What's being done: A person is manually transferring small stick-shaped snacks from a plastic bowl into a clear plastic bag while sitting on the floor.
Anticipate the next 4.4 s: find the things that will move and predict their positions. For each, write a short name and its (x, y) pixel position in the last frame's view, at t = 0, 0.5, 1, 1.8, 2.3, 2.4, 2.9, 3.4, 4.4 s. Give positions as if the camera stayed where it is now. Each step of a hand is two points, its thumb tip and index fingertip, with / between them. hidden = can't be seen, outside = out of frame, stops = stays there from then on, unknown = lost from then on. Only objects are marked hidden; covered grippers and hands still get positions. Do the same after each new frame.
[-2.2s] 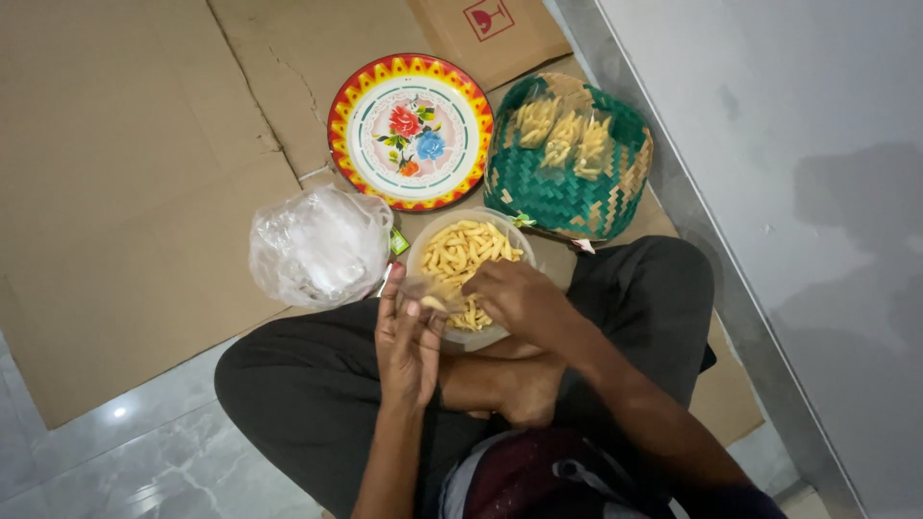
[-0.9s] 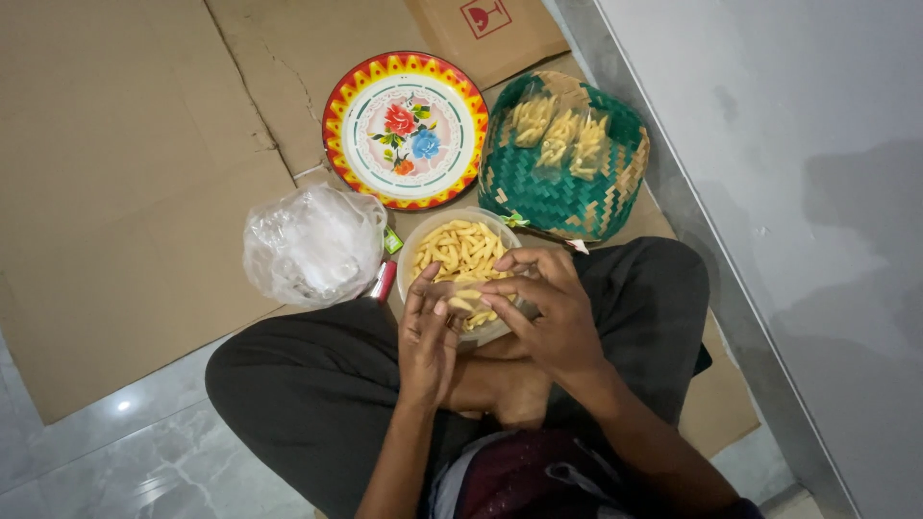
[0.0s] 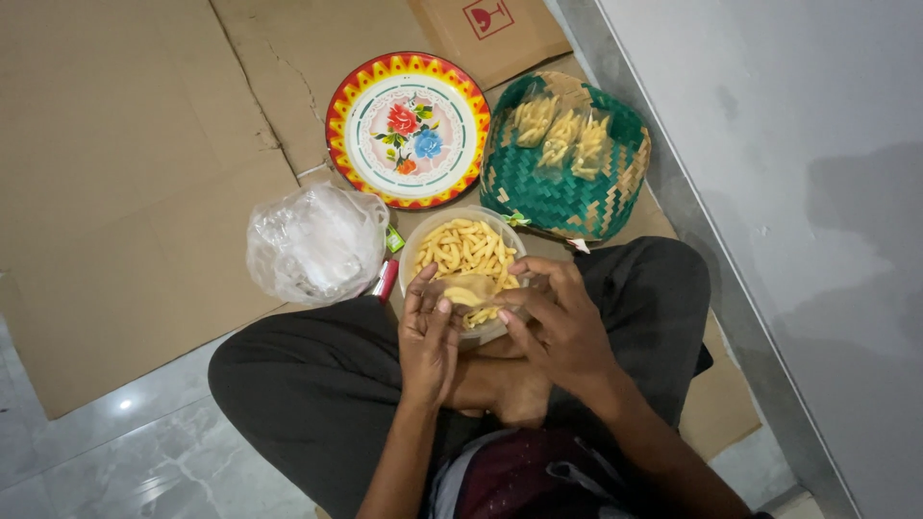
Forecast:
small clear bag of snack sticks: (466, 294) (466, 304) (461, 300) (413, 289) (420, 290) (427, 290) (451, 291) (461, 292) (450, 292)
yellow snack stick: hidden hidden hidden hidden (487, 247) (497, 252) (515, 262) (495, 282) (457, 287)
left hand: (449, 302)/(432, 265) (469, 309)/(445, 265) (462, 305)/(443, 263) (391, 300)/(384, 265) (399, 300)/(393, 266) (407, 301)/(401, 269) (427, 300)/(428, 282) stops
right hand: (504, 310)/(491, 297) (493, 315)/(473, 294) (496, 314)/(474, 291) (465, 272)/(452, 264) (489, 257)/(484, 238) (504, 258)/(492, 242) (533, 274)/(519, 264) (510, 295)/(506, 271) (469, 291)/(469, 280)

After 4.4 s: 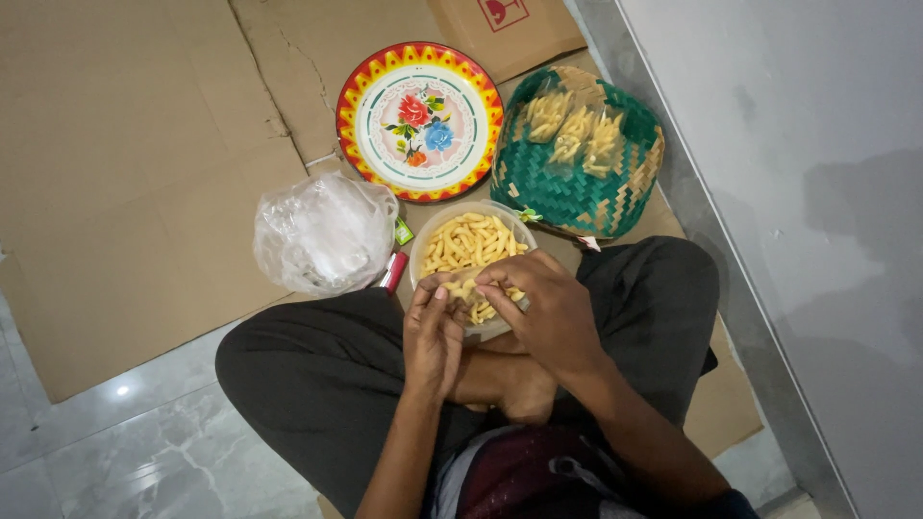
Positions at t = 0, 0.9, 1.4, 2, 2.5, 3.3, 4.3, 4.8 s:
small clear bag of snack sticks: (461, 288) (462, 292) (461, 292) (463, 292) (467, 294) (460, 293) (417, 282) (418, 283)
left hand: (439, 289)/(444, 278) (441, 289)/(448, 277) (440, 287)/(452, 273) (437, 287)/(451, 269) (451, 290)/(456, 274) (437, 286)/(452, 268) (411, 288)/(404, 268) (403, 292)/(402, 266)
right hand: (483, 288)/(483, 277) (489, 303)/(470, 293) (483, 306)/(471, 291) (495, 311)/(475, 285) (493, 313)/(482, 297) (488, 306)/(470, 285) (489, 287)/(479, 282) (465, 305)/(466, 302)

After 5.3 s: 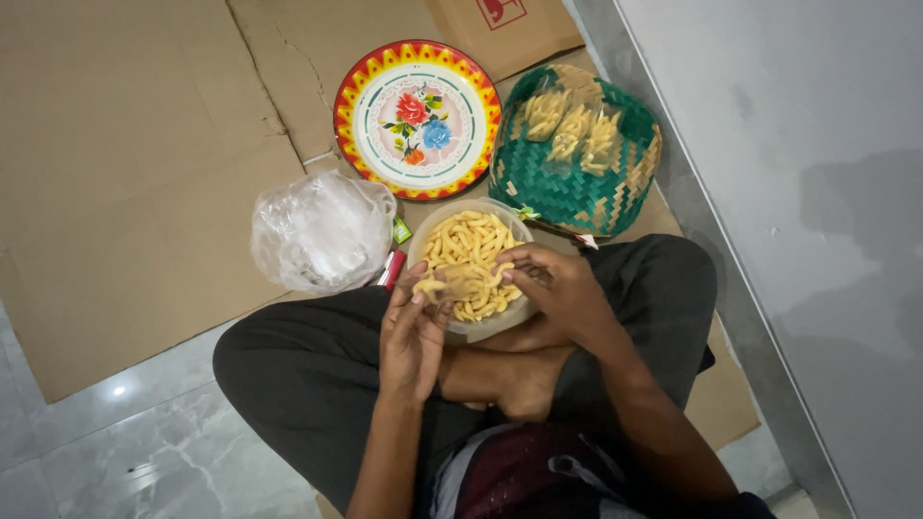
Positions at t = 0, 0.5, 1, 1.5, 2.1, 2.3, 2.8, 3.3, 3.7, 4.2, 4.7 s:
small clear bag of snack sticks: (441, 284) (458, 288) (472, 293) (474, 291) (477, 297) (473, 294) (472, 295) (454, 274) (404, 277) (403, 283) (411, 287)
yellow snack stick: (502, 270) (506, 283) (484, 286) (483, 282) hidden hidden hidden hidden hidden hidden hidden
left hand: (418, 296)/(420, 262) (437, 296)/(442, 263) (454, 296)/(459, 265) (455, 297)/(461, 269) (459, 297)/(464, 277) (450, 298)/(458, 274) (460, 299)/(468, 269) (422, 288)/(442, 258) (384, 292)/(387, 260) (382, 295)/(387, 264) (388, 298)/(395, 265)
right hand: (505, 278)/(497, 262) (523, 293)/(520, 275) (501, 290)/(512, 285) (502, 294)/(506, 284) (500, 294)/(497, 287) (508, 299)/(484, 282) (496, 308)/(473, 282) (537, 271)/(518, 258) (502, 280)/(497, 278) (455, 291)/(454, 288) (497, 273)/(496, 265)

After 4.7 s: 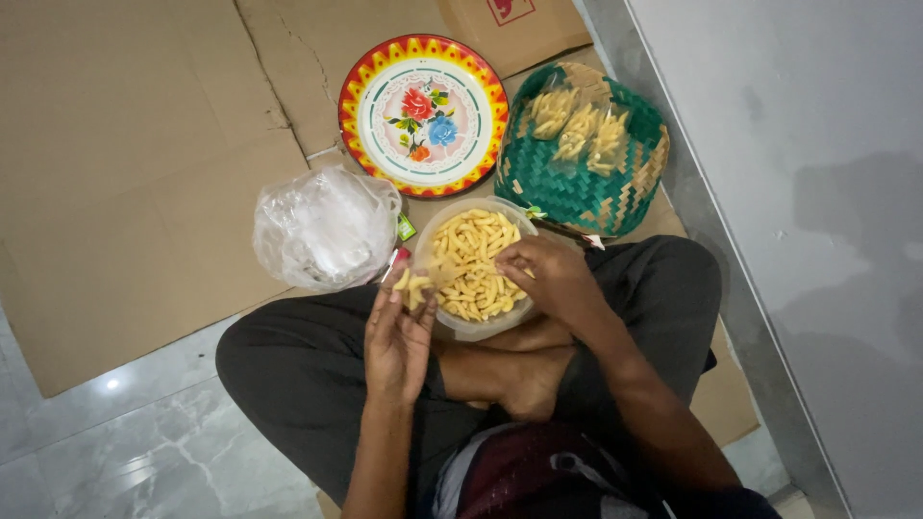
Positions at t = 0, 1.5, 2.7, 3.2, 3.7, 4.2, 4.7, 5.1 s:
small clear bag of snack sticks: (417, 283) (501, 308) (502, 312) (495, 307) (504, 289) (595, 149) (545, 120) (555, 122)
yellow snack stick: (499, 268) (514, 304) hidden hidden hidden hidden hidden hidden
left hand: (394, 293)/(401, 261) (476, 305)/(491, 294) (508, 317)/(506, 287) (497, 313)/(497, 279) (442, 307)/(462, 270) (240, 287)/(240, 259) (254, 282)/(252, 255) (256, 281)/(256, 253)
right hand: (502, 270)/(502, 262) (537, 305)/(535, 295) (530, 336)/(515, 311) (525, 317)/(504, 302) (538, 285)/(529, 278) (628, 168)/(624, 158) (563, 131)/(557, 126) (573, 129)/(571, 133)

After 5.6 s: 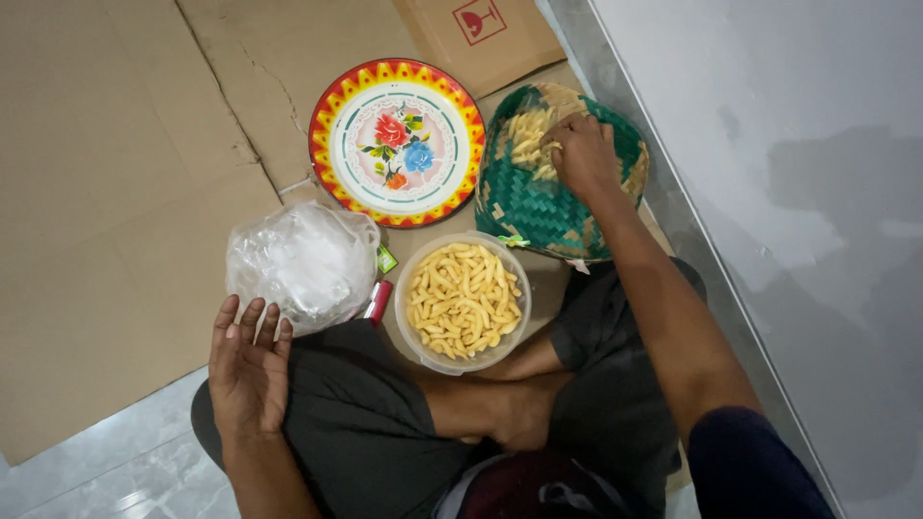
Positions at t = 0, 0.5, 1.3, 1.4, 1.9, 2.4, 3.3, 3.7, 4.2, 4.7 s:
small empty clear plastic bag: hidden hidden hidden hidden (277, 282) (344, 300) (509, 338) (514, 358) (516, 385) (510, 382)
left hand: (235, 330)/(234, 300) (240, 321)/(236, 297) (334, 268)/(276, 255) (321, 269)/(284, 260) (274, 274)/(272, 269) (343, 285)/(349, 282) (498, 363)/(503, 361) (521, 384)/(511, 342) (514, 385)/(511, 374) (508, 378)/(503, 373)
right hand: (558, 152)/(548, 143) (594, 189)/(581, 172) (671, 241)/(672, 213) (673, 241)/(677, 212) (675, 239)/(679, 211) (671, 241)/(672, 216) (534, 320)/(531, 320) (538, 347)/(533, 340) (533, 376)/(526, 371) (525, 378)/(520, 365)

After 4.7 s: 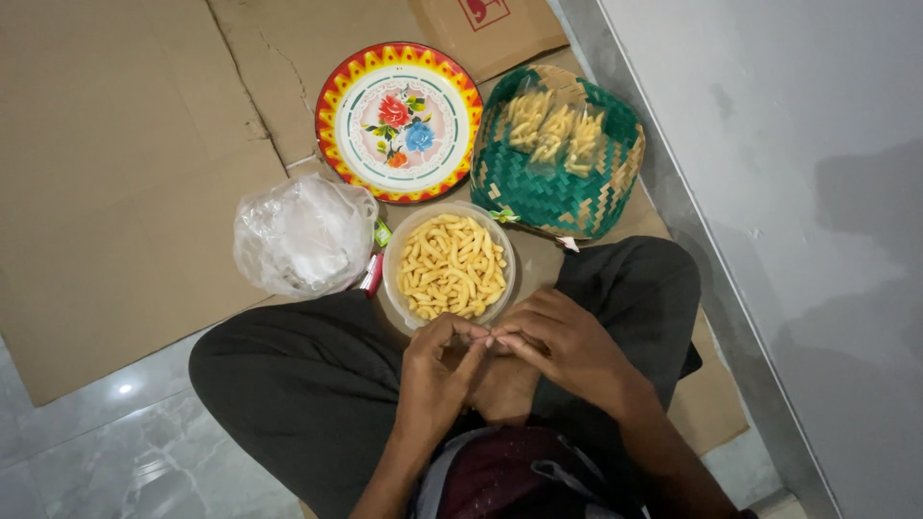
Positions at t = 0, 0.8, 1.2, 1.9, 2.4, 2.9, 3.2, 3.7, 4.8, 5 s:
small empty clear plastic bag: (490, 350) (494, 341) (490, 335) (465, 360) (467, 357) (481, 325) (471, 323) (476, 321) (486, 326) (488, 323)
left hand: (489, 346)/(485, 341) (490, 340)/(487, 336) (493, 344)/(495, 330) (468, 326)/(474, 318) (473, 327)/(474, 315) (474, 316)/(465, 294) (478, 318)/(471, 302) (472, 317)/(470, 306) (476, 331)/(477, 322) (477, 332)/(470, 326)
right hand: (505, 347)/(501, 334) (509, 336)/(507, 320) (509, 328)/(503, 317) (619, 203)/(615, 189) (625, 198)/(618, 183) (488, 311)/(489, 294) (478, 312)/(480, 295) (483, 310)/(483, 296) (496, 317)/(490, 298) (503, 328)/(497, 302)

